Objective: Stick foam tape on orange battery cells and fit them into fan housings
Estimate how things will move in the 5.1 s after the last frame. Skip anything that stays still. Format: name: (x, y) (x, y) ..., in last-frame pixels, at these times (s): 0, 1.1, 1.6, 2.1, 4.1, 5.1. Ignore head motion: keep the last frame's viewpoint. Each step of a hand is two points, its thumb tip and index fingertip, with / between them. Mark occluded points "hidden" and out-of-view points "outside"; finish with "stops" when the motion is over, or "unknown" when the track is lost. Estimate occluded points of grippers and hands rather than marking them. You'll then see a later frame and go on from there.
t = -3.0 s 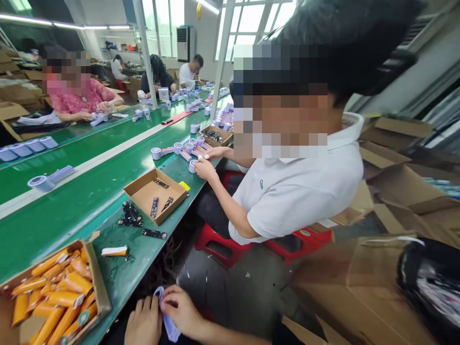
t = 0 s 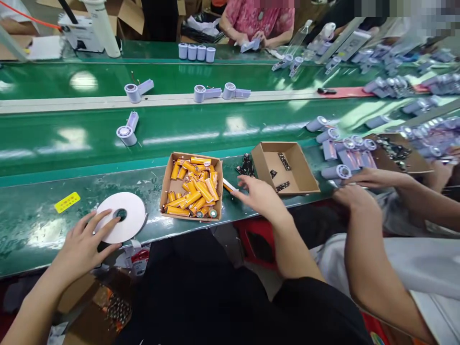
white foam tape roll: (120, 217) (137, 206) stops
lavender fan housing: (129, 129) (147, 140) (151, 137) (154, 134) hidden (178, 137)
orange battery cell: (229, 187) hidden (159, 149) (179, 156) (199, 110) (178, 134)
left hand: (114, 238)/(116, 220) (135, 148)/(144, 143) unknown

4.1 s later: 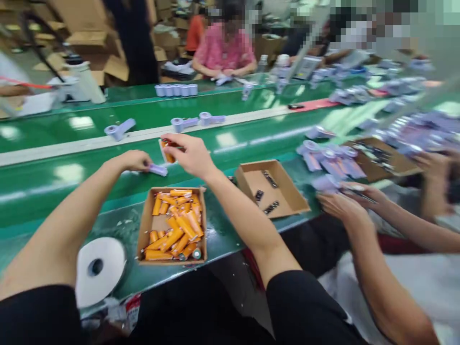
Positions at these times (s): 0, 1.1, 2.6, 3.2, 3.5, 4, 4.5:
lavender fan housing: hidden (169, 168) (167, 159) (182, 167) (183, 170) (182, 160) (166, 313)
orange battery cell: (167, 150) (167, 166) hidden (186, 168) (187, 170) (185, 159) (175, 316)
right hand: (167, 153)/(159, 141) (162, 173)/(162, 172) unknown

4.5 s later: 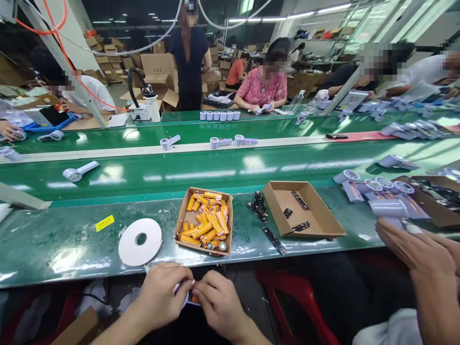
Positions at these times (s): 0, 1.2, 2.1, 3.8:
lavender fan housing: (187, 294) outside outside (229, 172)
orange battery cell: (195, 298) (191, 344) hidden (236, 178)
left hand: (189, 279)/(195, 284) (176, 316)/(174, 319) (190, 314)/(190, 317) (155, 284)/(157, 287)
right hand: (195, 291)/(183, 290) (195, 319)/(190, 320) outside unknown

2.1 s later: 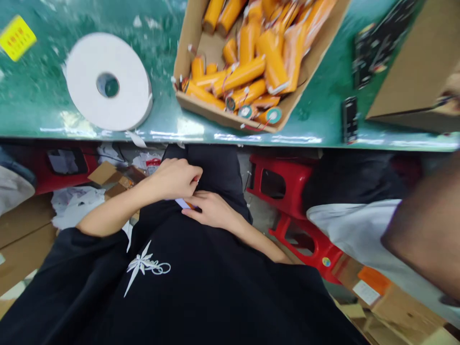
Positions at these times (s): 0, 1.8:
lavender fan housing: (183, 203) outside
left hand: (192, 184)/(192, 186) (154, 158)/(156, 160)

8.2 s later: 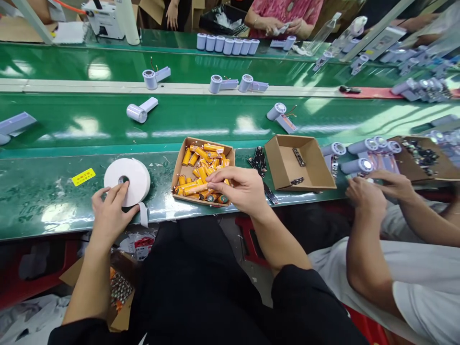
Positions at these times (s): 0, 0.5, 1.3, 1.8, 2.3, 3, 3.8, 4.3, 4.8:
white foam tape roll: (126, 181) (133, 182) (133, 182) (133, 182) (132, 180) (167, 214) (133, 202) (143, 197) (153, 191)
lavender fan housing: (141, 110) (141, 110) (141, 110) (141, 110) (141, 110) (141, 110) (141, 110) (192, 110) (202, 120)
orange battery cell: (195, 189) (190, 178) (190, 223) (187, 243) (204, 227) (197, 215) (271, 172) (281, 184) (256, 83)
left hand: (137, 201)/(130, 180) (174, 196)/(176, 183) (184, 228)/(184, 219) (186, 233)/(196, 235) (131, 205)/(132, 185) (134, 235)/(165, 226) (119, 213)/(124, 187) (195, 110)/(189, 110) (200, 119)/(198, 120)
right hand: (209, 181)/(209, 184) (193, 179)/(191, 175) (196, 224)/(196, 220) (187, 253)/(175, 246) (205, 235)/(200, 219) (197, 222)/(189, 203) (271, 170)/(279, 158) (280, 189)/(283, 177) (241, 98)/(246, 76)

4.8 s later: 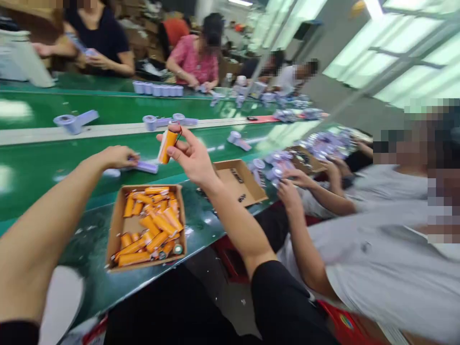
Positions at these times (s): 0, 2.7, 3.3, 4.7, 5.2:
white foam tape roll: (59, 305) hidden (57, 332) (54, 293) (56, 289)
lavender fan housing: (142, 165) (156, 176) stops
orange battery cell: (168, 145) (167, 175) stops
orange battery cell: hidden hidden (157, 252) (221, 238) (225, 240)
left hand: (139, 164)/(138, 164) outside (67, 322)/(92, 293) (54, 301)/(61, 268) unknown
right hand: (166, 151)/(166, 131) (130, 289)/(129, 275) (149, 258)/(160, 230) (215, 231)/(217, 216) (222, 236)/(222, 221)

